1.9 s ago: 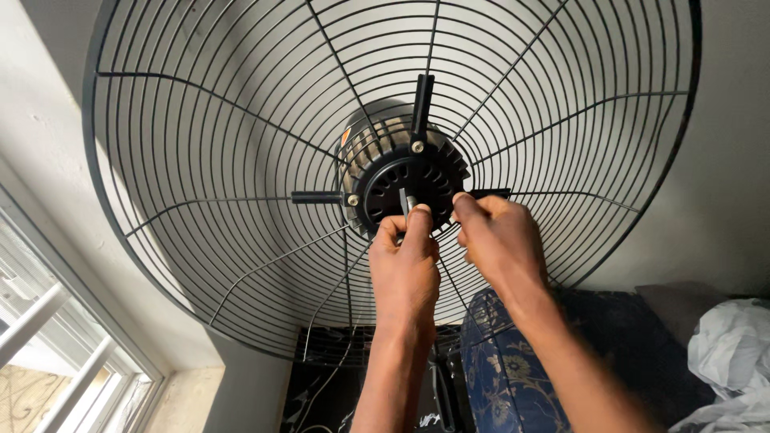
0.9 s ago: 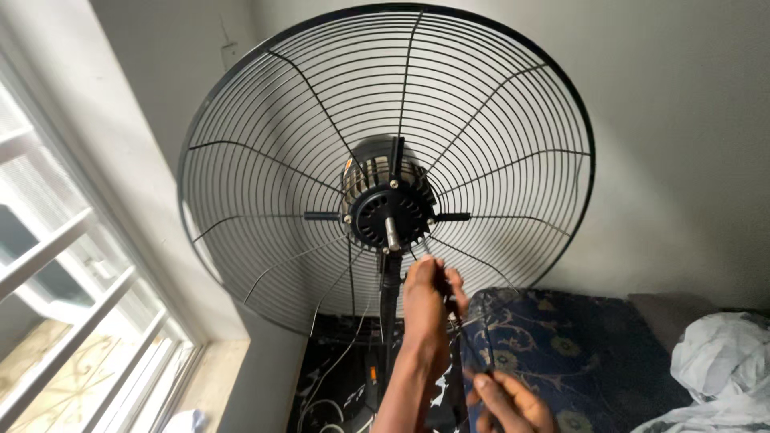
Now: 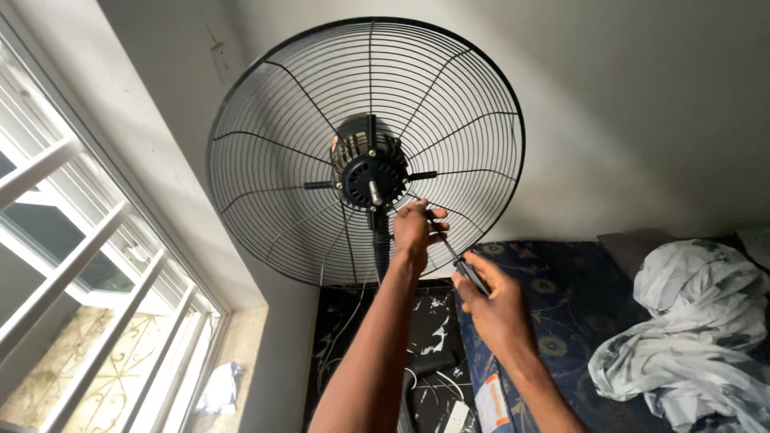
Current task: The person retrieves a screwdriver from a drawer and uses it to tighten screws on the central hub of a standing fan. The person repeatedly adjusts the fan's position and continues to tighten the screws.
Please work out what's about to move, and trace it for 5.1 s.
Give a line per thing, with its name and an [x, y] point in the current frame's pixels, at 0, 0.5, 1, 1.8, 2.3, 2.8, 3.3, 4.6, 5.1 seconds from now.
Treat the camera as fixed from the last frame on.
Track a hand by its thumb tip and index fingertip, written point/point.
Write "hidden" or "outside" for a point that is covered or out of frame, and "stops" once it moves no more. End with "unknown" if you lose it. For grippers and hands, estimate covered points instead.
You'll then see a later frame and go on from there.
black-handled screwdriver: [454, 254] [455, 240] [462, 242] [461, 242] [460, 243] [453, 239] [457, 239] [445, 239] [447, 236]
small silver screw: [405, 180] [405, 180] [405, 180] [423, 181] [424, 181] [424, 181] [425, 184] [414, 184] [415, 180]
right hand: [454, 277]/[464, 255] [453, 269]/[465, 249] [467, 269]/[472, 248] [465, 270]/[468, 249] [463, 271]/[468, 249] [452, 266]/[462, 241] [460, 258]/[466, 238] [448, 274]/[459, 255] [476, 254]/[460, 254]

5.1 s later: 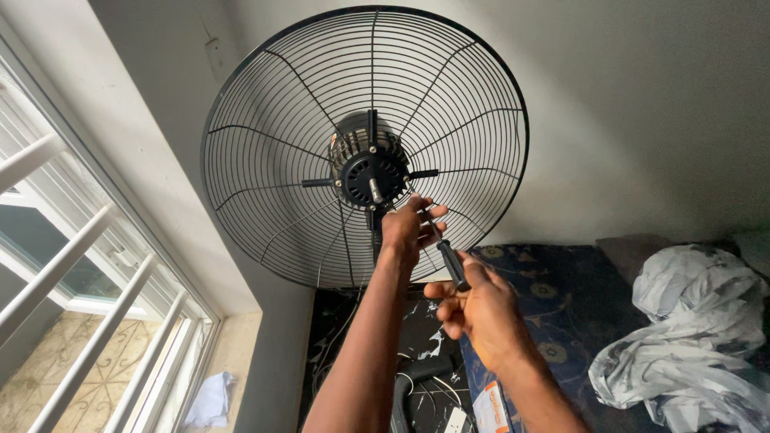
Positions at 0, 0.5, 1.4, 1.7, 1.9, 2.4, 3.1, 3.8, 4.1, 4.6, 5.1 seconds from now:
black-handled screwdriver: [439, 238] [438, 236] [437, 245] [442, 246] [439, 245] [442, 249] stops
small silver screw: [407, 178] [404, 182] [402, 182] [405, 187] [402, 188] [403, 185] [400, 185] [408, 194] [413, 190] [407, 189] [404, 193]
left hand: [419, 200]/[432, 202] [420, 206]/[428, 206] [419, 211]/[430, 216] [425, 211]/[431, 215] [426, 211]/[432, 215] [424, 221]/[438, 218] [424, 224]/[434, 218] [369, 189]/[391, 204] [376, 188]/[393, 210] [371, 189]/[389, 216] [373, 195]/[387, 212]
right hand: [470, 258]/[453, 257] [474, 258]/[462, 264] [463, 268]/[433, 274] [462, 263]/[464, 263] [447, 275]/[453, 267] [470, 267]/[445, 274] [459, 259]/[441, 273] [438, 264]/[437, 286] [438, 263]/[438, 279] [444, 260]/[426, 269] [449, 262]/[439, 264]

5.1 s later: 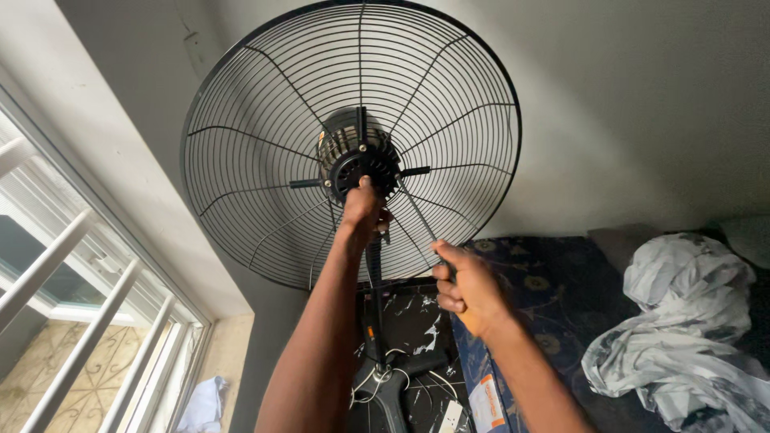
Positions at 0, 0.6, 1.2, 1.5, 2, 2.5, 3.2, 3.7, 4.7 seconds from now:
left hand: [366, 178]/[381, 196] [366, 173]/[383, 192] [366, 175]/[381, 194] [360, 194]/[397, 207] [416, 205]/[427, 205] [387, 197]/[402, 209] [362, 184]/[381, 192] [364, 182]/[382, 204] [354, 196]/[387, 208]
right hand: [443, 248]/[433, 250] [425, 245]/[428, 232] [430, 266]/[433, 253] [440, 256]/[433, 248] [440, 256]/[434, 247] [437, 254]/[429, 247] [425, 246]/[432, 235] [420, 237]/[423, 225] [424, 250]/[420, 246]

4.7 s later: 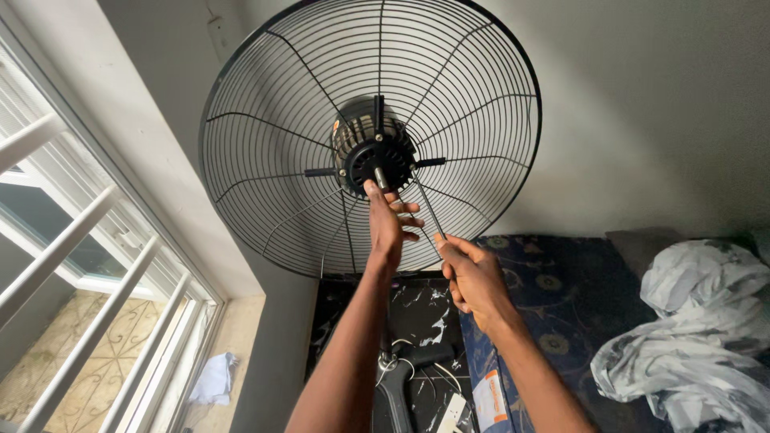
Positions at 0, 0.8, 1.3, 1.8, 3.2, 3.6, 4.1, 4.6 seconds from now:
black-handled screwdriver: [442, 233] [614, 312] [672, 389] [653, 409] [521, 333] [400, 298] [344, 289] [351, 287]
clear plastic sleeve with yellow end: hidden outside outside [570, 411] hidden hidden [321, 333] [334, 328]
left hand: [370, 185]/[403, 198] [520, 333]/[527, 331] [623, 416]/[631, 415] [599, 401]/[597, 399] [489, 346]/[483, 345] [370, 307]/[370, 314] [321, 303]/[319, 302] [326, 308]/[325, 302]
right hand: [440, 244]/[435, 239] [650, 304]/[643, 293] [662, 389]/[644, 383] [648, 407]/[633, 403] [520, 345]/[515, 338] [413, 310]/[408, 299] [360, 293]/[355, 285] [368, 284]/[362, 281]

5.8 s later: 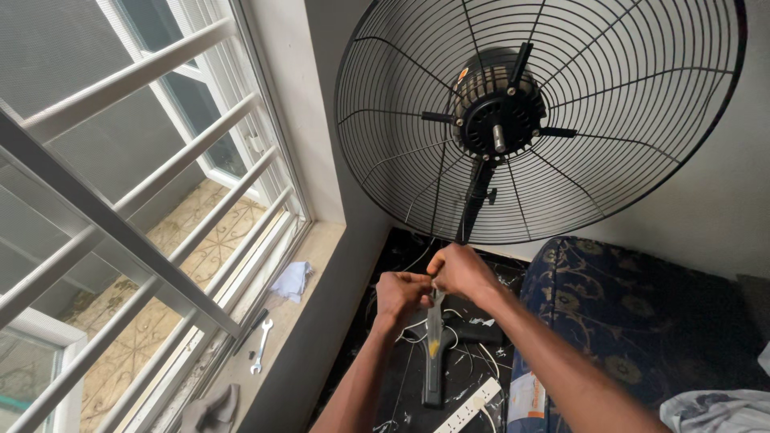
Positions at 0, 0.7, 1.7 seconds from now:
clear plastic sleeve with yellow end: [434, 322] [455, 309] hidden
left hand: [428, 286]/[426, 284] [457, 273]/[457, 266] [651, 382]/[655, 378]
right hand: [438, 282]/[433, 275] [466, 282]/[461, 272] [642, 363]/[621, 365]

